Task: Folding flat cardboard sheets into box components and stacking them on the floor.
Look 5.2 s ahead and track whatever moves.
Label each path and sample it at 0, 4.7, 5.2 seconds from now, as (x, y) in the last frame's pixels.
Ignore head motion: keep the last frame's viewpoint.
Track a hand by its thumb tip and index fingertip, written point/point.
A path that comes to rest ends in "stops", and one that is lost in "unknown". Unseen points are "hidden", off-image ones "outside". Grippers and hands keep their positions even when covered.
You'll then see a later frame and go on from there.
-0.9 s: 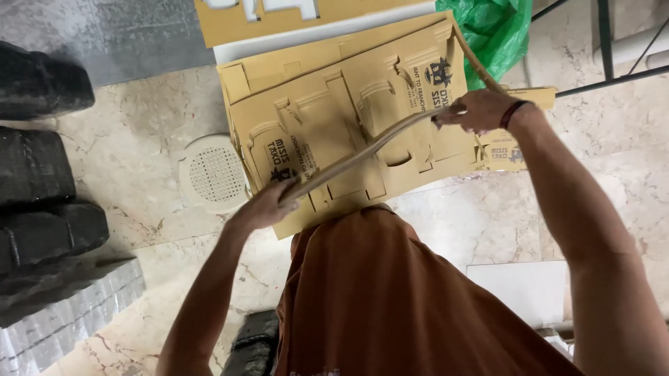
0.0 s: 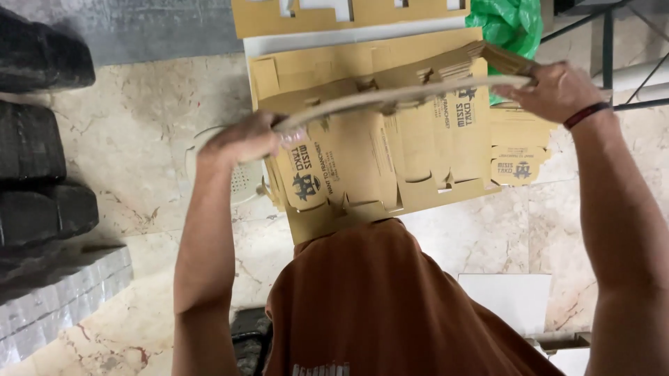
bundle of die-cut cardboard frames: (387, 96) outside (426, 113)
left hand: (303, 134)/(300, 131) (313, 8)/outside (261, 135)/(252, 144)

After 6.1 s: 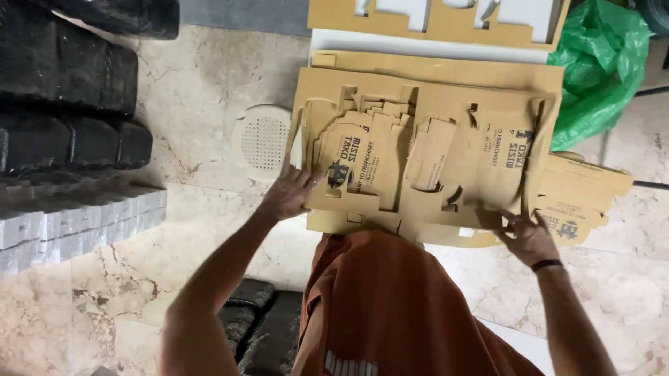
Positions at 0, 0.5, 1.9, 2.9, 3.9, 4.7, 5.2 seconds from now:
bundle of die-cut cardboard frames: (416, 151) (401, 153) (398, 158) (413, 144) outside outside outside
left hand: (316, 211)/(324, 167) (316, 184)/(307, 151) (299, 157)/(290, 151) (296, 134)/(292, 130) outside outside outside
right hand: (497, 230)/(501, 208) (490, 229)/(493, 216) (521, 189)/(527, 188) (566, 170)/(571, 184) outside outside/(571, 6) outside

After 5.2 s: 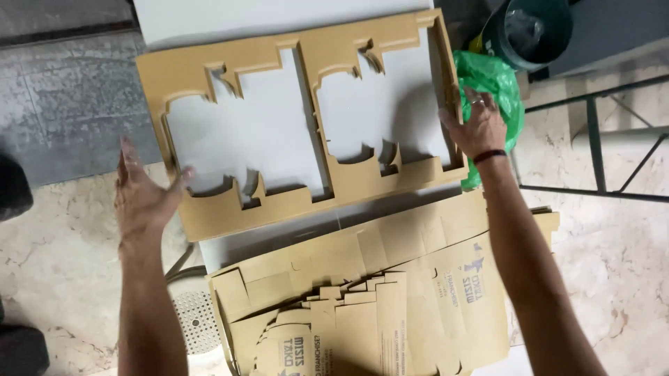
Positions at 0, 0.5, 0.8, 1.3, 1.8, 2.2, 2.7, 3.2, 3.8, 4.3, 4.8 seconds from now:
bundle of die-cut cardboard frames: (311, 120) (314, 129) (313, 119) (333, 187) stops
stack of printed box blanks: (332, 334) (332, 334) (332, 334) (332, 334) (327, 345) (326, 340) (321, 363) (319, 343) (326, 364) (325, 369) (324, 375)
silver-backed cardboard offcut frame: hidden hidden hidden hidden (417, 330) (417, 330) (417, 330) (417, 330) (424, 347) (402, 311) (357, 320)
left hand: (198, 181)/(146, 163) (223, 245)/(234, 198) (222, 236)/(233, 186) (250, 316)/(203, 293) outside outside outside outside outside outside outside
right hand: (441, 130)/(461, 115) (423, 192)/(401, 159) (421, 179)/(410, 155) (430, 271)/(441, 253) (374, 368)/(390, 331) (360, 330)/(373, 311) (377, 361)/(390, 335) (368, 336)/(381, 314) (369, 359)/(377, 334) (382, 374)/(392, 361) outside

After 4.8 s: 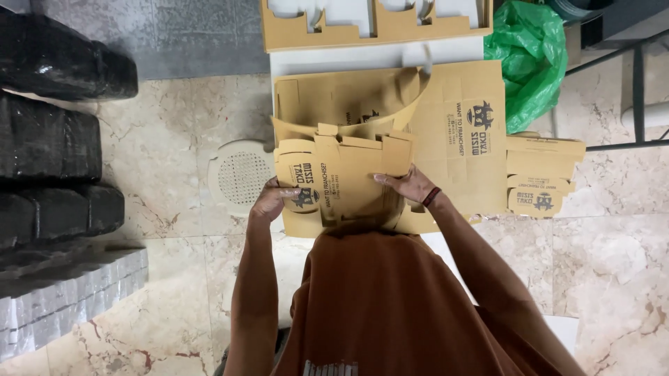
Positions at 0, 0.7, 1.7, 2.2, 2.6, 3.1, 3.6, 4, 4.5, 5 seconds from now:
stack of printed box blanks: (343, 178) (347, 228) (635, 203) (607, 270) (623, 339) outside (628, 292) (631, 270) (632, 289) (613, 257)
silver-backed cardboard offcut frame: (376, 120) (358, 148) (390, 169) (397, 169) (448, 172) (356, 168) (301, 179) (391, 147) (377, 129) (420, 127)
single printed box blank: hidden hidden (344, 163) (350, 170) hidden hidden hidden hidden (353, 163) (359, 180)
left hand: (300, 191)/(298, 176) (295, 150)/(301, 145) (333, 202)/(332, 181) (323, 231)/(347, 217) (408, 196)/(429, 178) (287, 94)/(302, 84) (210, 186)/(176, 178) (427, 136)/(462, 106) (492, 173)/(515, 124) (390, 224)/(375, 190)
right hand: (367, 183)/(371, 164) (382, 244)/(379, 228) outside (635, 310)/(630, 308) outside outside outside outside outside/(661, 366) (668, 304)/(657, 307)

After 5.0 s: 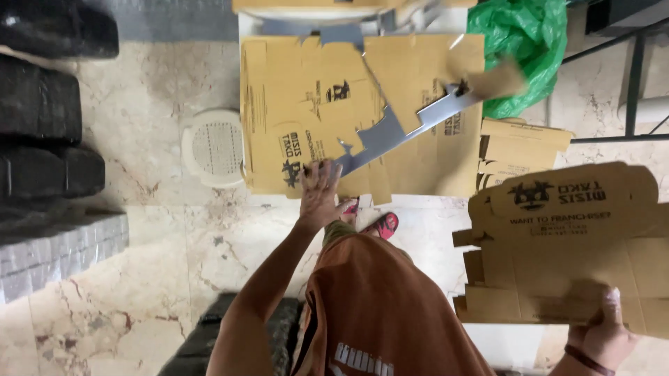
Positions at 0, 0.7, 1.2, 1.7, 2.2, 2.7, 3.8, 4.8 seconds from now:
stack of printed box blanks: (570, 249) (555, 244) (533, 197) (435, 150) (412, 174) (413, 127) (436, 95) (434, 88)
silver-backed cardboard offcut frame: (382, 99) (394, 39) stops
single printed box blank: (324, 155) (317, 161) (275, 171) (339, 129) hidden hidden hidden hidden
left hand: (353, 202)/(339, 166) (281, 190)/(252, 190) (227, 212)/(224, 204) (308, 145)/(325, 136) (349, 182)/(349, 167) (349, 154)/(341, 143) (391, 101)/(360, 108) (381, 100)/(357, 84)
right hand: (615, 299)/(603, 301) (594, 279)/(587, 322) (560, 255)/(562, 231) (489, 165)/(491, 159) (454, 173)/(462, 160) (468, 150)/(462, 143) (543, 110)/(553, 85) (484, 123)/(508, 109)

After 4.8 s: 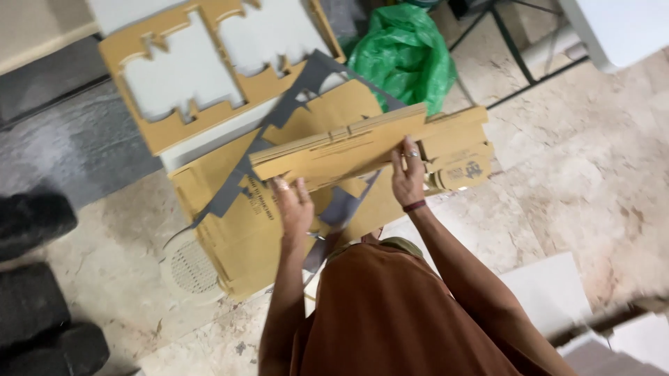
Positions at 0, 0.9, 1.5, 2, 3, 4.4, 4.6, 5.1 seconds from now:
stack of printed box blanks: (340, 146) (471, 167) (458, 151) stops
silver-backed cardboard offcut frame: (293, 120) (293, 120) (293, 120) (324, 150) (305, 239) (347, 106) (327, 142) (288, 205)
left hand: (302, 177)/(278, 172) (450, 169)/(442, 164) (463, 159)/(454, 143) (346, 233)/(333, 219) (324, 298)/(326, 248) (264, 229)/(254, 216) (239, 212)/(260, 191) (290, 177)/(288, 183)
right hand: (394, 152)/(405, 134) (507, 150)/(507, 145) (485, 129)/(492, 123) (394, 116)/(391, 108) (356, 147)/(354, 152) (346, 98)/(341, 90) (358, 129)/(353, 125) (305, 217)/(304, 181)

